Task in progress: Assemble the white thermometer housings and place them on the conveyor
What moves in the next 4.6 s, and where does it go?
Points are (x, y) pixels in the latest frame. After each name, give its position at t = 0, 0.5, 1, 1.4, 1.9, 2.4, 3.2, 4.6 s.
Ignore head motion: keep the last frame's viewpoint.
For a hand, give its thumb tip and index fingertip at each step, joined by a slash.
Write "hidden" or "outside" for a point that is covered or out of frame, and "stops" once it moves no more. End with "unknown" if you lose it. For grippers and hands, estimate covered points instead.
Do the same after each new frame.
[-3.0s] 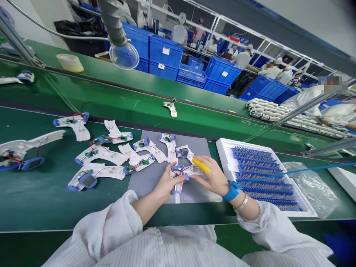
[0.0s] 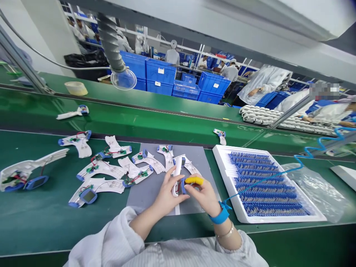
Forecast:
white thermometer housing with blue ends: (177, 180) (176, 177) (174, 177) (175, 175) (176, 177) (178, 179) (182, 188) (176, 182)
left hand: (187, 195)/(184, 177) (187, 195)/(184, 177) (183, 191)/(184, 177) (180, 189)/(184, 178) (185, 194)/(185, 178) (189, 200)/(183, 176) (180, 181)/(176, 178) (183, 184)/(176, 172)
right hand: (186, 185)/(185, 184) (186, 183)/(184, 182) (189, 186)/(187, 189) (189, 186)/(186, 189) (190, 186)/(189, 188) (185, 185)/(181, 184) (237, 170)/(236, 169) (183, 194)/(185, 180)

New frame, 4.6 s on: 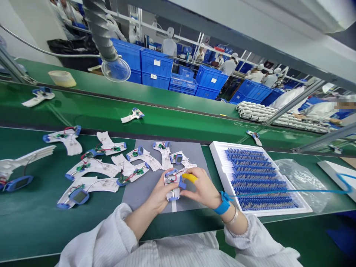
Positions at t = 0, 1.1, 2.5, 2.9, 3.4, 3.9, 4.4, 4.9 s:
white thermometer housing with blue ends: (174, 182) (169, 183) (166, 179) (163, 178) (160, 180) (162, 179) (168, 163) (225, 128)
white thermometer housing with blue ends: (133, 115) (133, 115) (133, 115) (133, 115) (133, 115) (133, 115) (133, 115) (195, 118)
left hand: (180, 182)/(173, 169) (180, 186)/(175, 174) (181, 182)/(176, 173) (180, 182)/(174, 174) (177, 180)/(171, 172) (178, 180)/(173, 172) (173, 173)/(171, 170) (173, 172)/(174, 173)
right hand: (180, 192)/(182, 177) (182, 196)/(182, 181) (181, 185)/(179, 175) (178, 186)/(177, 178) (178, 183)/(175, 176) (181, 182)/(179, 176) (187, 168)/(182, 165) (193, 124)/(196, 123)

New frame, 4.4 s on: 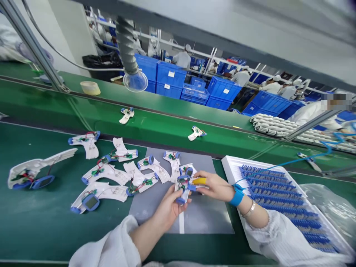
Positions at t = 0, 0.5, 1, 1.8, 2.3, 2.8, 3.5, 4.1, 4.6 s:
white thermometer housing with blue ends: (185, 186) (253, 156) stops
white thermometer housing with blue ends: (196, 133) (207, 130) (199, 135) (189, 198) (185, 221) (183, 220) (181, 221) (186, 210) (185, 210)
right hand: (198, 185)/(193, 180) (205, 136)/(208, 135) (203, 140)/(204, 141) (191, 220)/(186, 202) (197, 221)/(193, 205) (196, 217)/(191, 208) (200, 212)/(196, 210) (197, 214)/(191, 208) (196, 212)/(189, 206)

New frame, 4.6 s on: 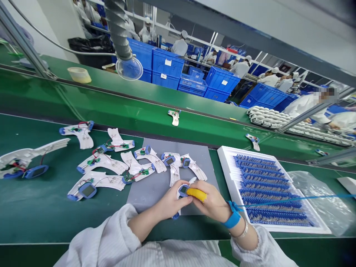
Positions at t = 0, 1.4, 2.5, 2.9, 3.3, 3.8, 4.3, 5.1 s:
white thermometer housing with blue ends: (182, 193) (179, 195) (180, 195) (183, 193) (182, 191) (182, 190) (183, 191) (179, 186)
small blue trigger button: hidden hidden hidden hidden hidden hidden (191, 196) (189, 188)
left hand: (192, 198)/(191, 186) (182, 180)/(185, 181) (182, 181)/(185, 180) (181, 180)/(181, 177) (182, 181)/(181, 177) (182, 181)/(181, 176) (189, 198)/(180, 171) (185, 184)/(175, 167)
right hand: (192, 196)/(186, 191) (194, 187)/(191, 182) (199, 185)/(196, 185) (246, 167)/(244, 164) (241, 163)/(243, 164) (238, 161)/(239, 162) (195, 190)/(195, 194) (188, 192)/(188, 185)

